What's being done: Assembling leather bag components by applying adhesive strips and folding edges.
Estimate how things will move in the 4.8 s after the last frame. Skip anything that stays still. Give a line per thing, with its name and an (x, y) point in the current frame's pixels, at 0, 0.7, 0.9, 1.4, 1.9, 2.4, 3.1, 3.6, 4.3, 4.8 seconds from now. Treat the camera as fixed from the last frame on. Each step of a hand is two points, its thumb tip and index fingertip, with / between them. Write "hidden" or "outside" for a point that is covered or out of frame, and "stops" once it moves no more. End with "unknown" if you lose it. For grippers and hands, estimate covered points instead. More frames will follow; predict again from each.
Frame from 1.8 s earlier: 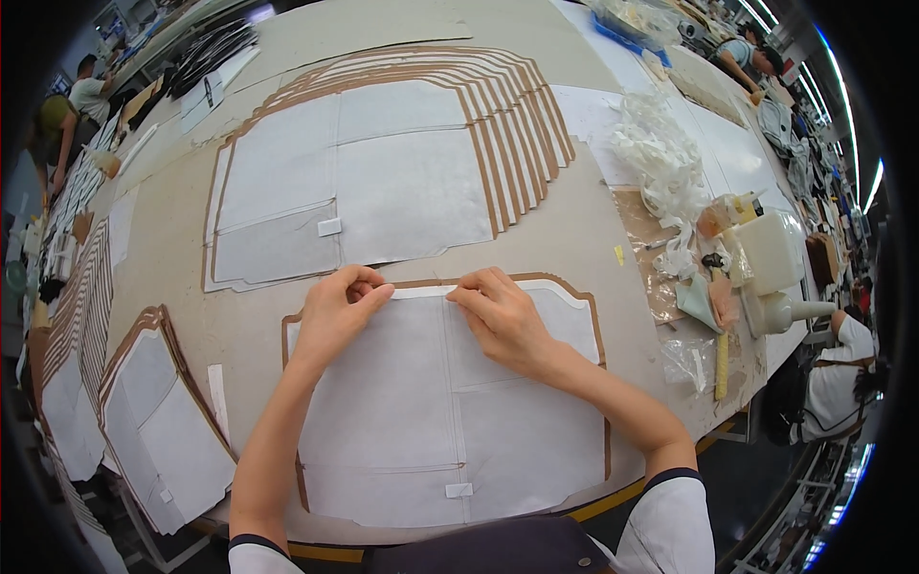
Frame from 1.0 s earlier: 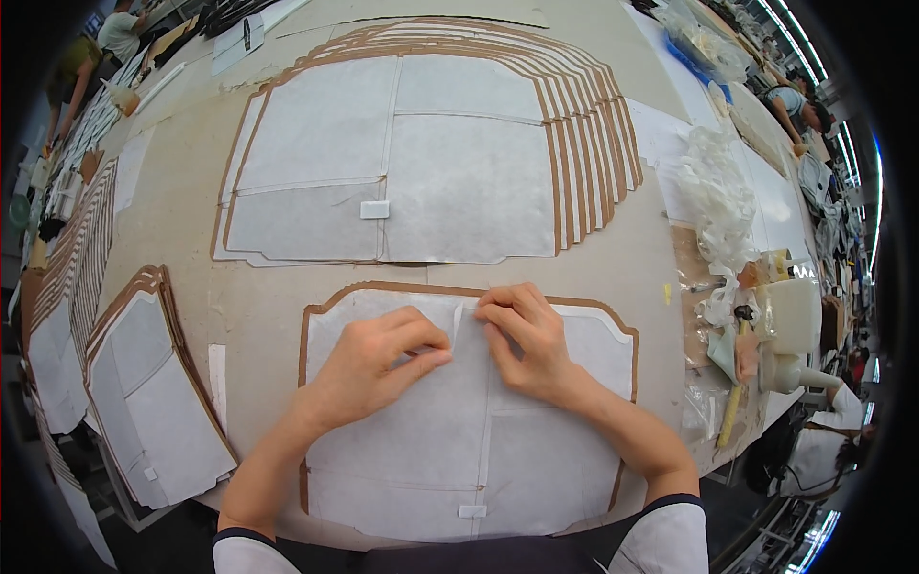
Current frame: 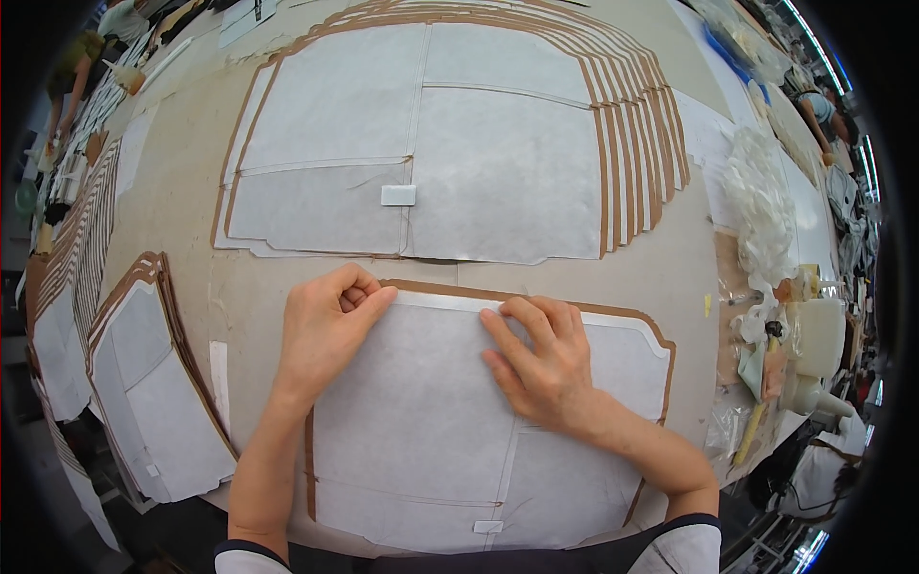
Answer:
white-lined brown leather panel: (481, 423) (481, 423) (481, 423) (481, 423) (481, 423) (481, 423) (481, 394) (429, 422) (169, 357) (148, 400)
white adhesive strip: (474, 304) (507, 303) (510, 303) (493, 298) (489, 296) (482, 294) (505, 283) (451, 290) (125, 296) (109, 323)
white-lined brown leather panel: (416, 141) (416, 141) (416, 141) (416, 141) (416, 141) (416, 141) (416, 141) (416, 141) (416, 141) (417, 117)
left hand: (387, 291)/(373, 300) (350, 308)/(345, 314) (350, 309)/(347, 312) (345, 304)/(344, 313) (317, 346)/(316, 340) (325, 333)/(319, 332) (300, 435)/(293, 398) (277, 454)/(276, 454) (128, 436)/(130, 444) (211, 313)/(202, 296)
right hand: (497, 355)/(494, 318) (419, 343)/(401, 303) (416, 342)/(392, 302) (404, 340)/(379, 298) (411, 343)/(363, 311) (393, 347)/(358, 309) (634, 402)/(657, 367) (632, 430)/(631, 432) (285, 324)/(277, 304) (470, 249)/(473, 216)

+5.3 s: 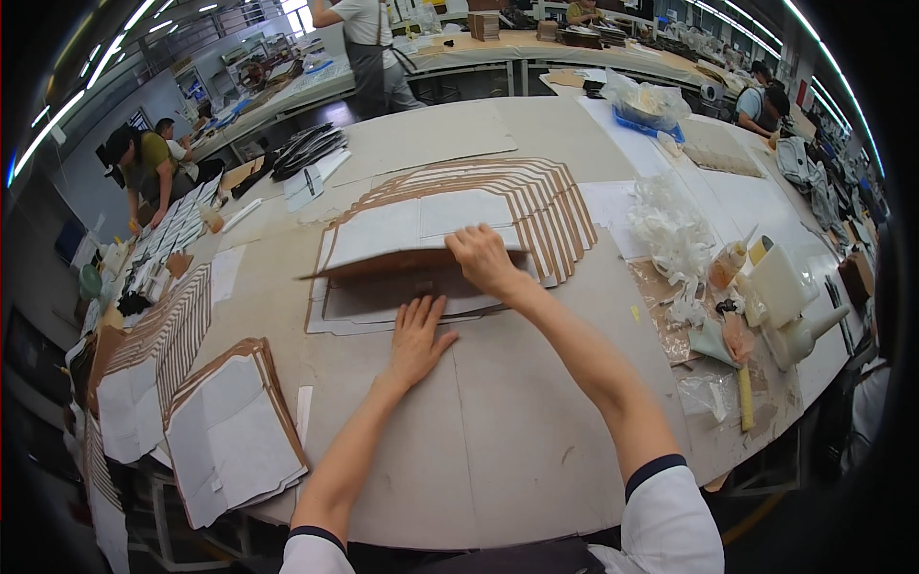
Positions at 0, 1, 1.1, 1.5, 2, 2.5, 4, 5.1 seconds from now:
white-lined brown leather panel: (416, 244) (554, 355) (554, 355) (583, 285) (478, 422) stops
white adhesive strip: hidden hidden hidden hidden hidden hidden (811, 315) (662, 206)
left hand: (452, 333)/(440, 298) (483, 394)/(464, 379) (471, 360)/(450, 350) (502, 325)/(498, 286) (367, 491)/(381, 480) (470, 456)/(480, 439) (650, 272)/(649, 249) (606, 193)/(608, 188)
right hand: (463, 253)/(456, 249) (648, 425)/(648, 407) (646, 411)/(646, 392) (602, 217)/(607, 202) (549, 524)/(554, 515) (679, 275)/(686, 273) (813, 341)/(825, 325) (700, 218)/(693, 218)

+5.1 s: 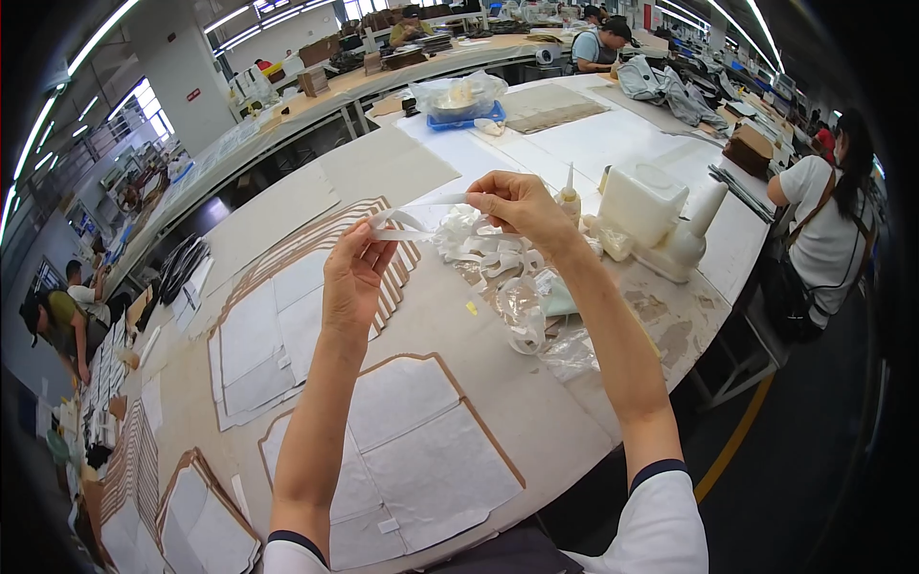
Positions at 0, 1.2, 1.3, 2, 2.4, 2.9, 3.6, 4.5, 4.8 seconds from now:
white adhesive strip: (424, 208) (355, 258) (340, 254) (229, 301) (239, 326) (182, 371) (320, 441) (281, 439) (300, 452)
left hand: (361, 226)/(368, 218) (288, 209)/(300, 198) (269, 213)/(281, 198) (158, 283)/(167, 270) (160, 321)/(160, 309) (166, 370)/(171, 363) (276, 451)/(286, 460) (291, 463)/(300, 448) (281, 469)/(275, 454)
right hand: (468, 198)/(468, 200) (428, 293)/(427, 292) (431, 293)/(432, 297) (416, 242)/(433, 181) (346, 305)/(338, 302) (492, 152)/(484, 131) (365, 419)/(368, 424) (279, 451)/(280, 449) (298, 466)/(311, 472)

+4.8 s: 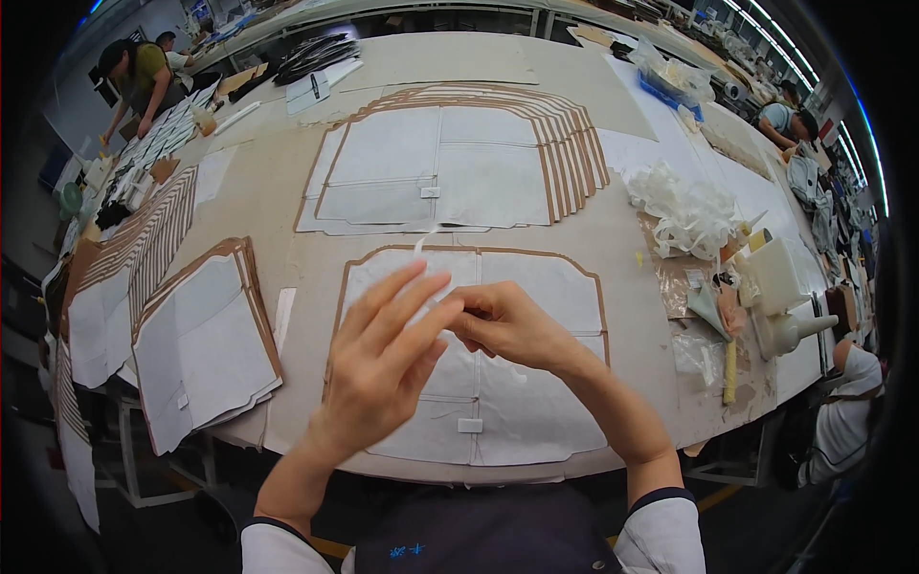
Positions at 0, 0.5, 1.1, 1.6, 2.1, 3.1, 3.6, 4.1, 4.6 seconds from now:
white adhesive strip: (448, 304) (477, 279) (469, 263) (478, 266) (475, 266) (475, 266) (492, 265) stops
left hand: (447, 319)/(452, 297) (442, 271)/(436, 280) (437, 260)/(428, 267) (445, 263)/(434, 266) (442, 261)/(429, 268) (441, 260)/(434, 254) (468, 298)/(478, 270) (471, 302)/(479, 270) (478, 304)/(484, 269)
right hand: (440, 320)/(442, 333) (512, 278)/(513, 288) (503, 259)/(512, 267) (514, 267)/(522, 275) (506, 263)/(518, 272) (505, 265)/(518, 272) (547, 279)/(554, 281) (556, 267)/(562, 278) (552, 268)/(560, 277)

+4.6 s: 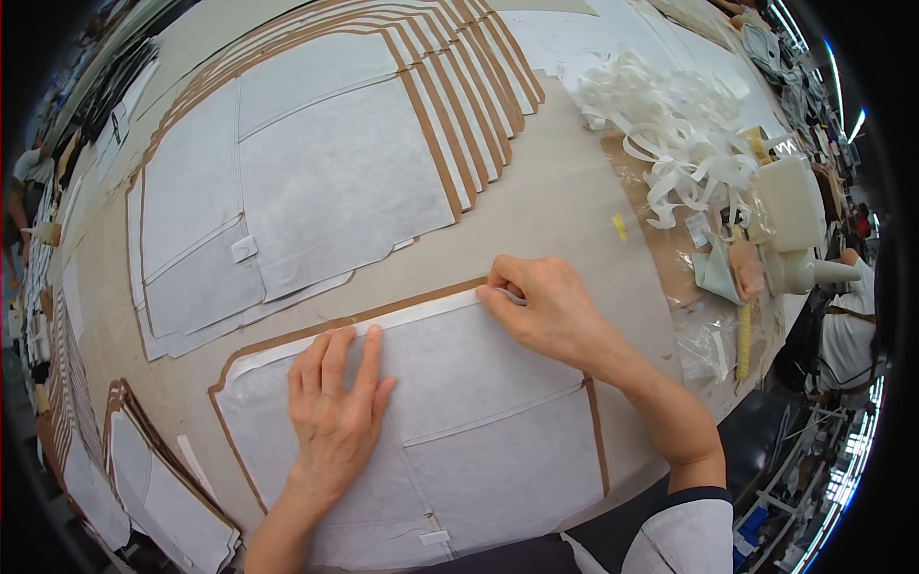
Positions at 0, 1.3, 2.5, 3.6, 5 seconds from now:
white adhesive strip: (391, 319) (396, 316) (414, 313) (421, 309) (371, 322)
left hand: (386, 383)/(373, 337) (413, 380)/(424, 334) (488, 382)/(499, 321) (510, 362)/(518, 300) (324, 385)/(295, 347)
right hand: (484, 291)/(501, 295) (493, 287)/(511, 294) (533, 296)/(544, 305) (544, 299)/(555, 312) (550, 326)/(544, 308)

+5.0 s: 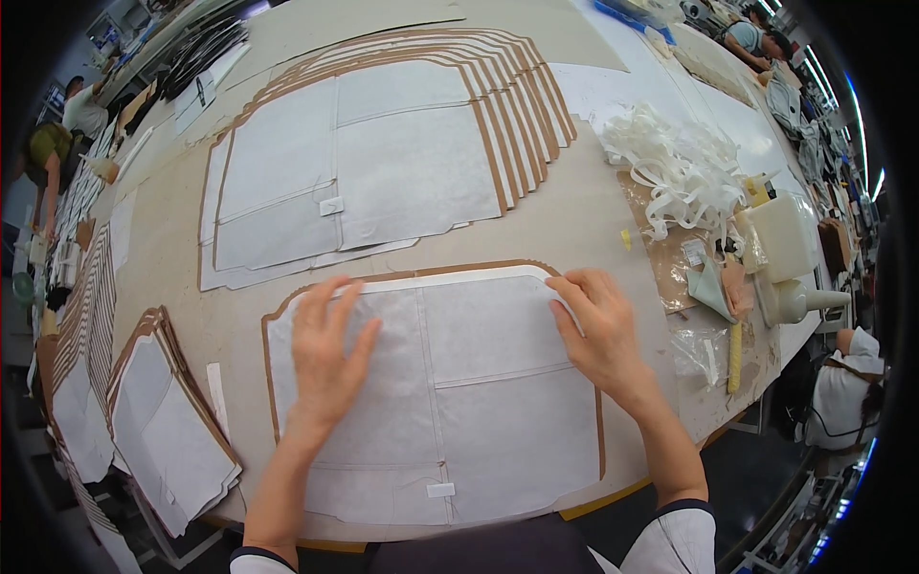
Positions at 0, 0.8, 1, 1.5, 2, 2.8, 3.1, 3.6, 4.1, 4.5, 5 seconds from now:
white adhesive strip: (424, 281) (404, 286) (407, 286) (397, 289) (390, 290) (383, 291) stops
left hand: (373, 328)/(359, 287) (356, 296)/(355, 292) (386, 303)/(382, 293) (303, 307)/(303, 311) (306, 304)/(298, 313) (307, 299)/(299, 312) (306, 303)/(296, 315) (289, 318)/(284, 322) (294, 315)/(288, 312) (285, 314)/(286, 321) (285, 315)/(283, 331)
right hand: (563, 303)/(559, 286) (431, 314)/(410, 300) (432, 319)/(407, 305) (435, 321)/(413, 298) (442, 320)/(413, 292) (380, 327)/(354, 293) (334, 329)/(310, 302) stops

